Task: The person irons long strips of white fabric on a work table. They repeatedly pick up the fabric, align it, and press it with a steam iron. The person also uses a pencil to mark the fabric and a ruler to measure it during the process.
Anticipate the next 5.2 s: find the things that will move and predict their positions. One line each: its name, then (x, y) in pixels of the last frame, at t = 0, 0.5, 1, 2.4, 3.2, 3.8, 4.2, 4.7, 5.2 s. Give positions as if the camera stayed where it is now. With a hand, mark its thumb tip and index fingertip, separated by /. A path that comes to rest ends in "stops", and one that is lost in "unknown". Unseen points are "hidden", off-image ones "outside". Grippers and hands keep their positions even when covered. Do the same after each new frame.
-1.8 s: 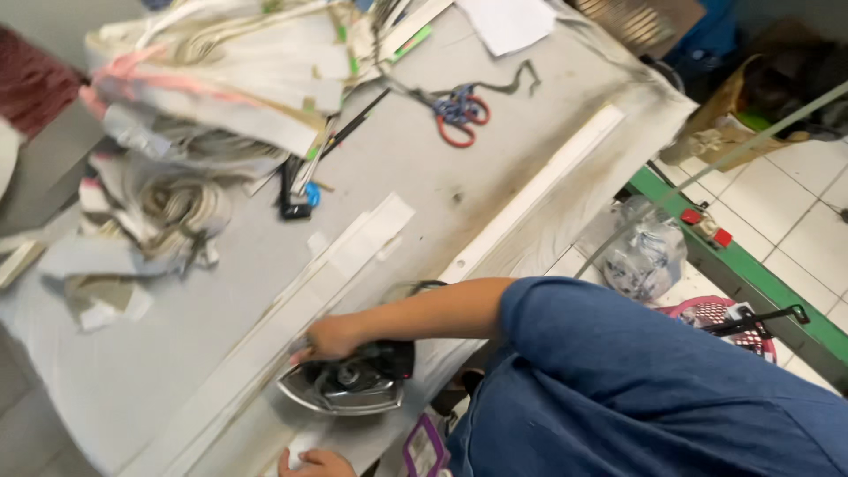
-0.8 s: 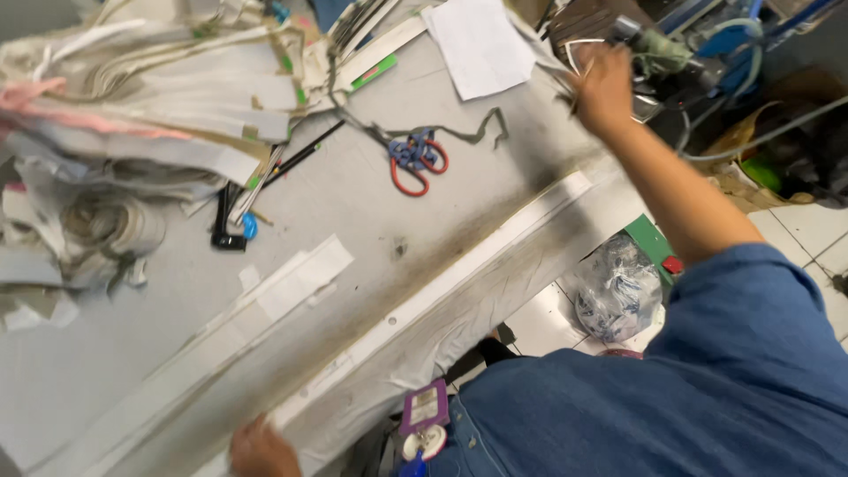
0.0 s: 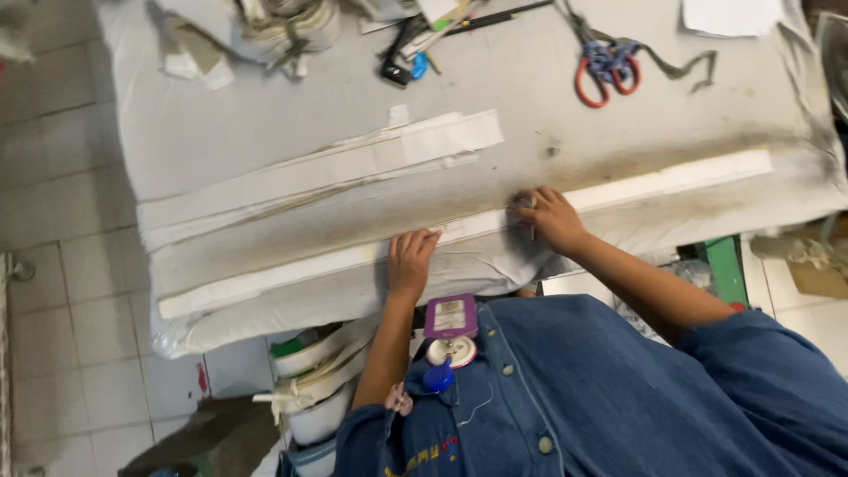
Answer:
short yellow pencil: (533, 219) (541, 211) (240, 291) (373, 259) (486, 222) (769, 176) (787, 175) (806, 170) (805, 164)
long white template ruler with holes: (457, 231) (443, 230) (480, 224) stops
long white fabric strip: (458, 237) (446, 237) (482, 232) stops
left hand: (430, 252)/(436, 242) (289, 279)/(292, 270) (208, 294)/(188, 279) (221, 301)/(215, 287) (455, 246)/(468, 233) (705, 190)/(730, 177) (711, 188)/(737, 176) (722, 190)/(759, 174) (727, 188)/(758, 174)
right hand: (524, 233)/(520, 224) (530, 228)/(520, 214) (232, 301)/(231, 294) (368, 271)/(366, 267) (485, 241)/(481, 235) (748, 192)/(749, 189) (779, 188)/(780, 184) (792, 169)/(795, 164) (788, 169)/(795, 165)

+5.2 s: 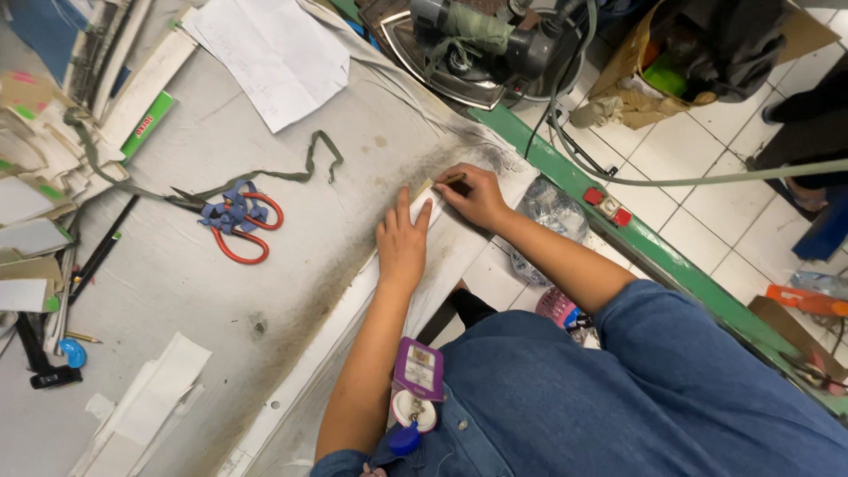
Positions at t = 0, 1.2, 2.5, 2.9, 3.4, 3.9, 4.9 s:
short yellow pencil: (452, 183) (345, 336) outside outside outside outside outside
left hand: (418, 240)/(429, 213) (326, 372)/(324, 359) outside outside outside outside outside
right hand: (443, 196)/(445, 190) (343, 357)/(338, 350) outside outside outside outside outside

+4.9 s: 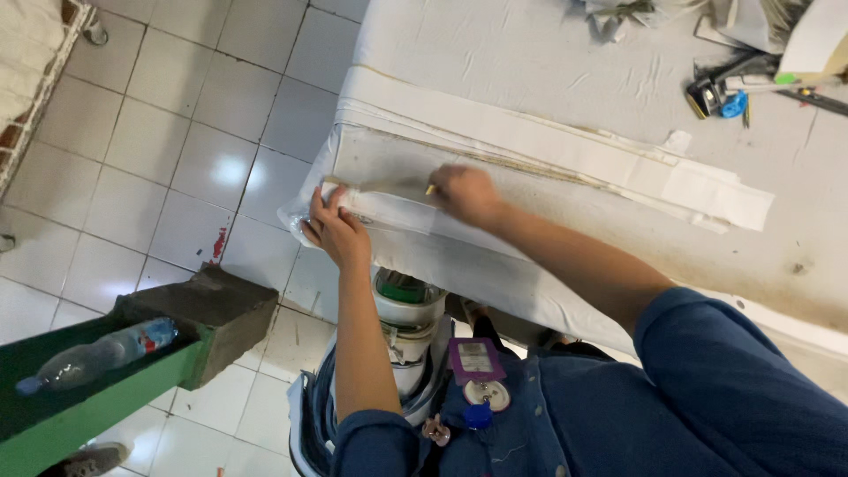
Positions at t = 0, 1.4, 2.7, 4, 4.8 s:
short yellow pencil: (432, 188) outside (572, 356) (783, 272) (748, 201)
long white template ruler with holes: (735, 307) (735, 307) (735, 307) (659, 252) (670, 233)
long white fabric strip: (735, 315) (727, 318) (467, 356) hidden hidden
left hand: (340, 218)/(319, 198) (696, 316)/(696, 290) (416, 345)/(411, 338) (423, 193)/(384, 176) (598, 262)/(588, 220)
right hand: (444, 196)/(445, 187) outside (568, 377)/(561, 372) (764, 293)/(778, 272) (729, 219)/(735, 217)

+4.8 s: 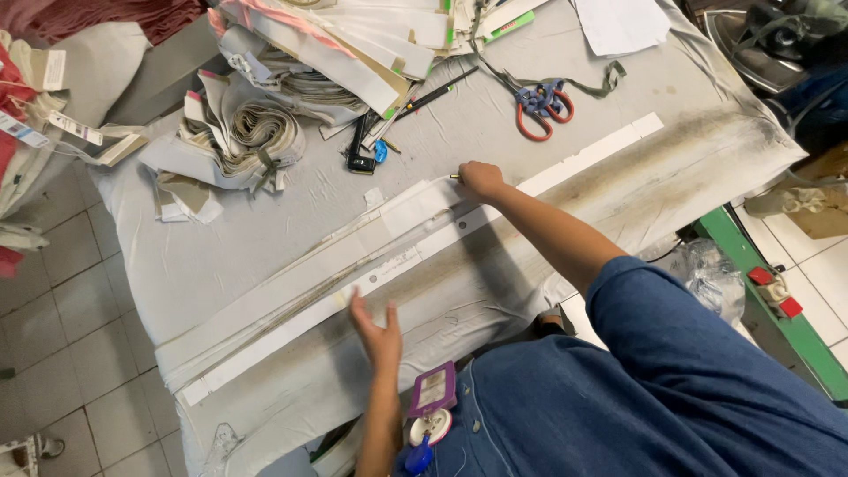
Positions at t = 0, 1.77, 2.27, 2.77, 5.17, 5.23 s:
short yellow pencil: (454, 176) (699, 124) (762, 113) hidden hidden hidden
long white template ruler with holes: (419, 250) (419, 250) (419, 250) (417, 257) (426, 306) (426, 306)
long white fabric strip with pink tip: (325, 262) (450, 270) (458, 288) (466, 312) hidden (431, 317)
right hand: (457, 195)/(461, 189) (688, 144)/(698, 137) (731, 122)/(747, 120) (647, 146)/(642, 150) (732, 136)/(745, 132) (750, 127)/(762, 122)

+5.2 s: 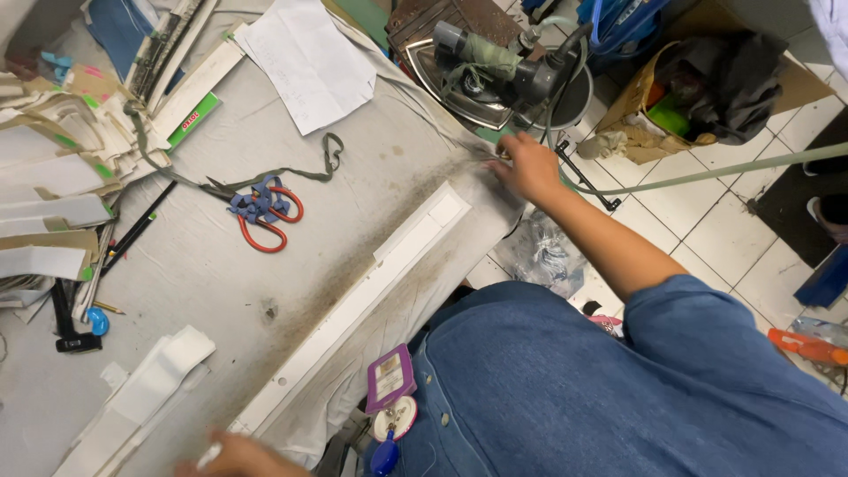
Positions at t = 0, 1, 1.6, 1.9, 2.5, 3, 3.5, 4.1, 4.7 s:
steam iron: (480, 77) (470, 75) (493, 193) (457, 218) (450, 216) (406, 256) (357, 298) (312, 370) (312, 370)
right hand: (479, 180)/(492, 168) (477, 64)/(479, 30) (472, 199)/(478, 177) (438, 239)/(439, 212) (428, 245)/(433, 216) (385, 301)/(385, 270) (332, 350)/(334, 318) (293, 385)/(260, 335) (411, 213)/(398, 187)

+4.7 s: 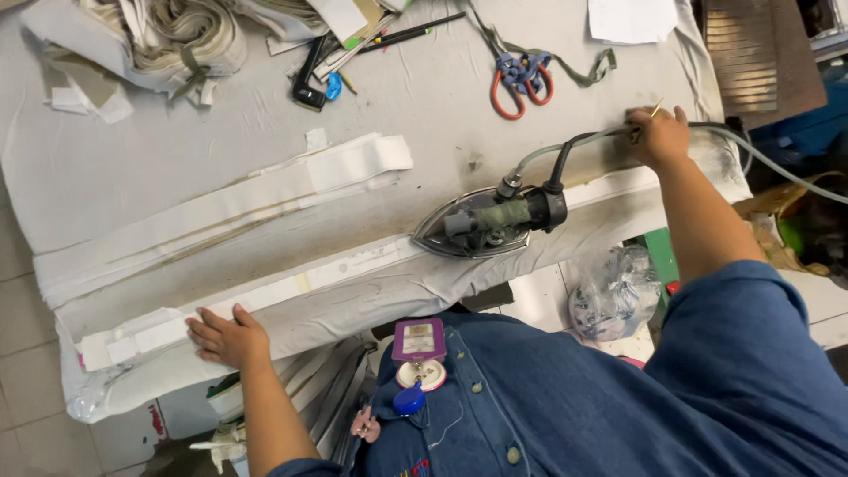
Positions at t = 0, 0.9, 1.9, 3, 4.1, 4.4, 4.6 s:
steam iron: (480, 225) (482, 211) (330, 264) (160, 315) (117, 339) (110, 344) (110, 344)
short yellow pencil: (655, 110) (511, 173) (315, 245) (176, 283) (175, 283) (150, 276) (92, 296)
long white fabric strip with pink tip: (367, 270) (367, 270) (367, 270) (367, 270) (203, 313) (202, 310) (195, 314)
left hand: (237, 312)/(200, 317) (353, 258)/(325, 238) (278, 311)/(269, 299) (133, 340)/(136, 343) (106, 347)/(86, 358) (104, 341)/(90, 346) (104, 342)/(93, 345)
right hand: (631, 148)/(634, 119) (487, 224)/(489, 194) (314, 293)/(316, 266) (179, 337)/(184, 307) (163, 333)/(189, 303) (153, 328)/(156, 300) (119, 335)/(123, 323)

